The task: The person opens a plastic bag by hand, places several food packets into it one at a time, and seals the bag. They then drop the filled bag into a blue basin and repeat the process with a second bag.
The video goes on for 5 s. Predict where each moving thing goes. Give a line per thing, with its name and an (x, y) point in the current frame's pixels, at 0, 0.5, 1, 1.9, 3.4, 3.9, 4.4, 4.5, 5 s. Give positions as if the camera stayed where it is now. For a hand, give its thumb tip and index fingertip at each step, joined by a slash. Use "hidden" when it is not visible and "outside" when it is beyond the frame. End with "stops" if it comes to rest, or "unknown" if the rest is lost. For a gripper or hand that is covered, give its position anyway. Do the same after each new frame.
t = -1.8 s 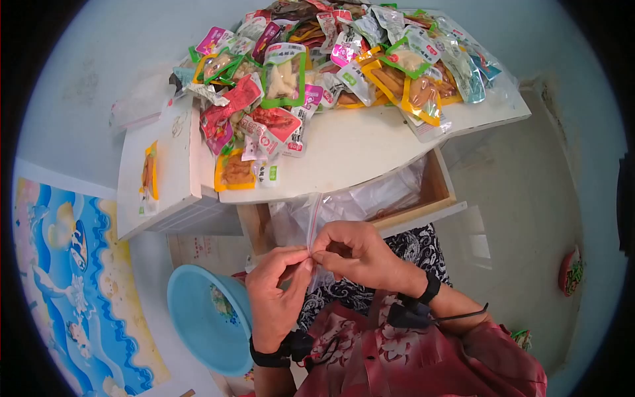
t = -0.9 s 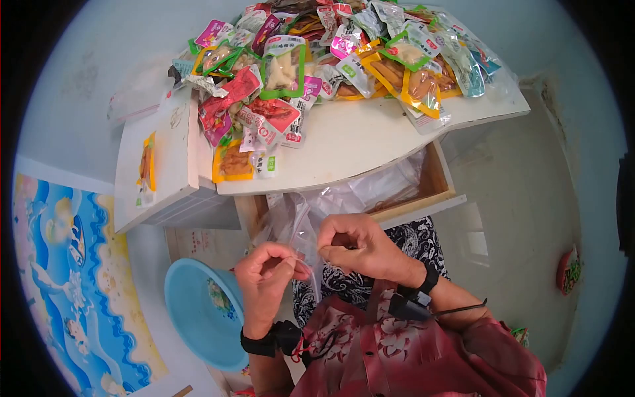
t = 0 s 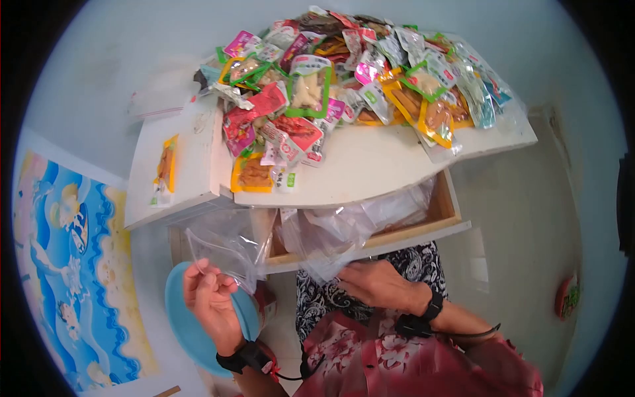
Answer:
clear zip bag: (233, 246) (216, 256) (183, 267) (267, 243) (328, 170) (321, 155) (308, 172) (317, 166) (313, 167)
white wooden drawer: (357, 248) (353, 234) (346, 208) (378, 202) stops
red and white snack packet: (302, 136) (302, 136) (302, 136) (311, 140) (350, 209) (357, 168) (294, 200) (303, 181) (323, 173)
left hand: (206, 273)/(204, 262) (191, 278)/(191, 275) (169, 302)/(165, 306) (260, 238)/(259, 233) (348, 163)/(354, 156) (337, 163)/(337, 150) (371, 169)/(374, 152) (375, 176)/(378, 159) (300, 149)/(307, 140)
right hand: (344, 289)/(339, 276) (338, 269)/(337, 261) (329, 239)/(328, 231) (330, 118)/(313, 104) (378, 202)/(377, 201) (365, 170)/(369, 144) (343, 187)/(335, 169) (345, 173)/(338, 148) (366, 121)/(362, 124)

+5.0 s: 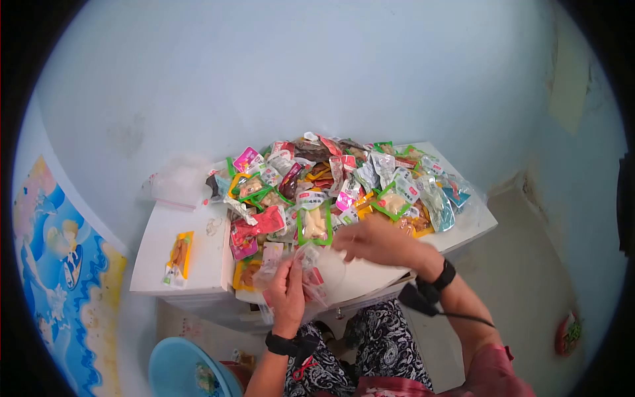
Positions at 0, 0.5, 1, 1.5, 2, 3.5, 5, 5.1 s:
clear zip bag: (303, 276) (296, 281) (297, 279) (305, 279) (325, 274) (331, 271) (351, 266) (347, 269)
red and white snack packet: (310, 280) (307, 282) (310, 283) (310, 286) (288, 299) (331, 286) (343, 286) (341, 288)
red and white snack packet: (338, 169) (338, 174) (339, 174) (367, 214) (349, 274) (323, 260) (340, 257) (339, 259)
red and white snack packet: (330, 146) (330, 146) (330, 146) (330, 146) (330, 146) (330, 146) (326, 144) (328, 159)
left hand: (293, 262)/(298, 255) (293, 265)/(302, 259) (296, 266)/(305, 260) (299, 262)/(305, 260) (335, 255)/(334, 247) (308, 290)/(307, 276) (313, 150)/(300, 139) (313, 168)/(299, 155)
right hand: (341, 247)/(338, 248) (350, 161)/(350, 156) (350, 161)/(352, 156) (403, 211)/(408, 214) (364, 279)/(367, 279) (377, 267)/(369, 261) (383, 266)/(384, 262) (389, 262)/(386, 265)

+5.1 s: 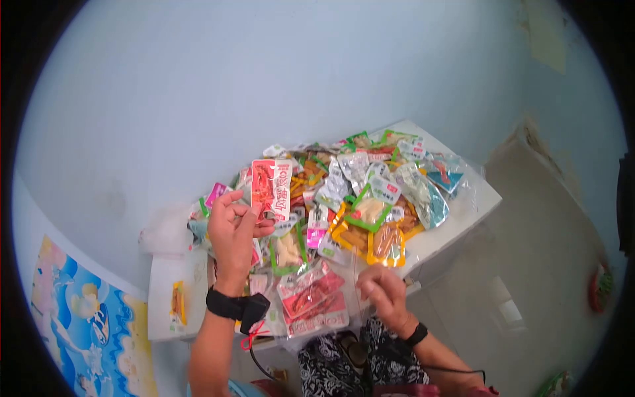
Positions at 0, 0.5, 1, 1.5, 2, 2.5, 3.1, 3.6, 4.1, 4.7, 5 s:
clear zip bag: (319, 300) (306, 325) (317, 308) (316, 300) (306, 308) (310, 307) (309, 294) (310, 298) (317, 294) stops
red and white snack packet: (319, 318) (325, 319) (330, 320) (299, 326) (301, 329) (327, 325) (326, 314) (318, 319) stops
red and white snack packet: (270, 190) (302, 277) (407, 273) (384, 289) (314, 295) (318, 299) stops
left hand: (255, 205)/(242, 193) (295, 323)/(278, 314) (323, 318)/(306, 308) (355, 303)/(351, 300) (349, 313)/(349, 302) (290, 330)/(276, 322) (291, 312)/(283, 305) (274, 312)/(269, 303) (226, 205)/(225, 203) (249, 176)/(236, 179) (242, 174)/(236, 176)
right hand: (365, 285)/(363, 287) (318, 328)/(315, 311) (446, 287)/(443, 294) (414, 282)/(416, 287) (342, 279)/(348, 276) (339, 303)/(328, 277) (332, 288)/(325, 262) (363, 289)/(360, 282) (373, 290)/(376, 278) (377, 288)/(381, 274) (379, 286)/(381, 274)

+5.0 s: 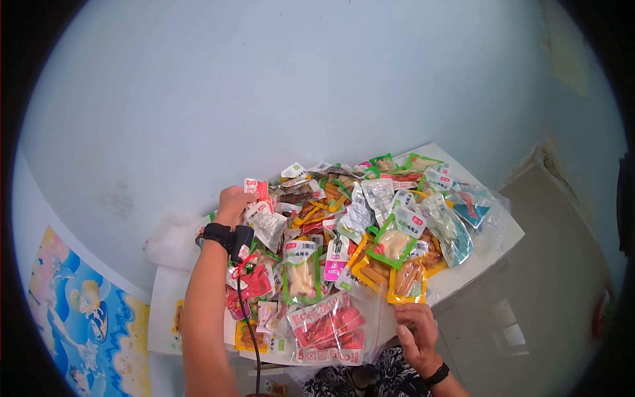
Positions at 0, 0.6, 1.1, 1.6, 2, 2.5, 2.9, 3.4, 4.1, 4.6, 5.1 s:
clear zip bag: (333, 330) (333, 330) (333, 330) (329, 332) (333, 329) (333, 338) (332, 336) (329, 341) (323, 339) (328, 333) (319, 328)
red and white snack packet: (257, 194) (233, 257) (365, 380) (417, 333) (359, 349) (343, 354) (336, 355) (329, 363) (332, 363) (329, 360) (321, 352)
left hand: (257, 193)/(251, 194) (211, 255)/(210, 252) (337, 391)/(329, 376) (302, 370)/(280, 355) (307, 370)/(283, 345) (304, 372)/(282, 344) (312, 371)/(291, 345) (326, 377)/(298, 348) (314, 368)/(299, 352) (312, 365)/(293, 345) (301, 358)/(283, 340)
right hand: (398, 327)/(401, 315) (428, 334)/(425, 325) (396, 388)/(389, 376) (441, 337)/(433, 331) (383, 344)/(377, 342) (367, 353)/(361, 350) (355, 356)/(354, 350) (356, 361)/(356, 359) (345, 344)/(348, 340) (349, 330)/(356, 332) (345, 317)/(354, 318)

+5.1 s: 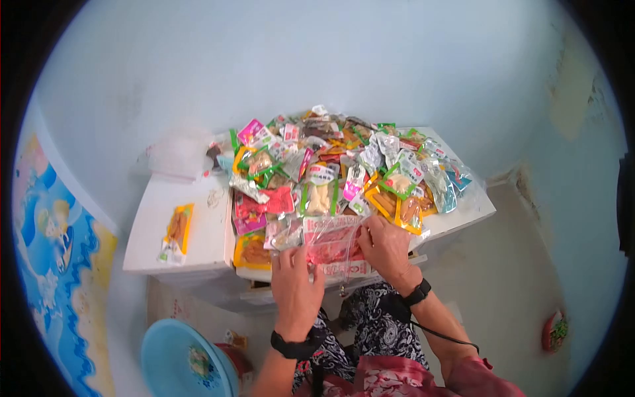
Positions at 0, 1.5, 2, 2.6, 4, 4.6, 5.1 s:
clear zip bag: (327, 246) (334, 235) (334, 234) (341, 239) (338, 233) (336, 232) (330, 230)
red and white snack packet: (339, 260) (359, 248) (359, 245) (364, 251) hidden hidden hidden
red and white snack packet: hidden hidden (349, 131) (402, 190) (404, 241) (339, 231) (334, 228)
left hand: (317, 267)/(304, 244) (351, 255)/(340, 228) (352, 255)/(341, 227) (352, 255)/(339, 225) (356, 248)/(353, 244) (362, 249)/(367, 239) (354, 253)/(356, 245)
right hand: (363, 229)/(371, 230) (333, 152)/(333, 151) (362, 117)/(365, 118) (435, 185)/(433, 187) (429, 238)/(425, 241) (359, 232)/(360, 233) (369, 225)/(372, 220)

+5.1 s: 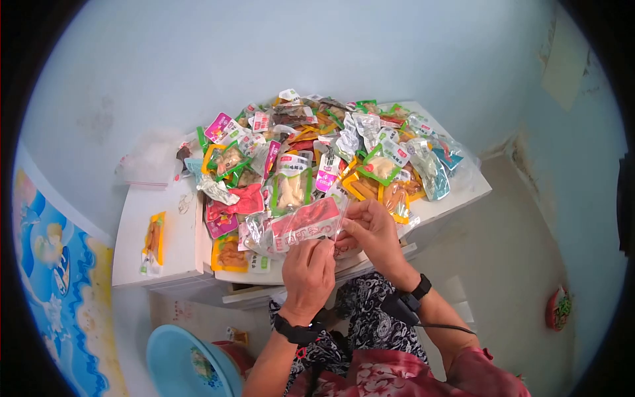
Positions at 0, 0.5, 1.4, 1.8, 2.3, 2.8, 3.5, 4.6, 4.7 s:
red and white snack packet: (238, 201) (238, 201) (238, 201) (238, 201) (238, 201) (238, 201) (238, 201) (256, 164) (262, 153)
right hand: (345, 219)/(349, 212) (344, 163)/(346, 162) (315, 148)/(318, 142) (320, 134)/(319, 132) (327, 133)/(325, 132) (276, 159)/(270, 158) (299, 148)/(297, 147) (267, 172)/(269, 164) (274, 161)/(279, 157)

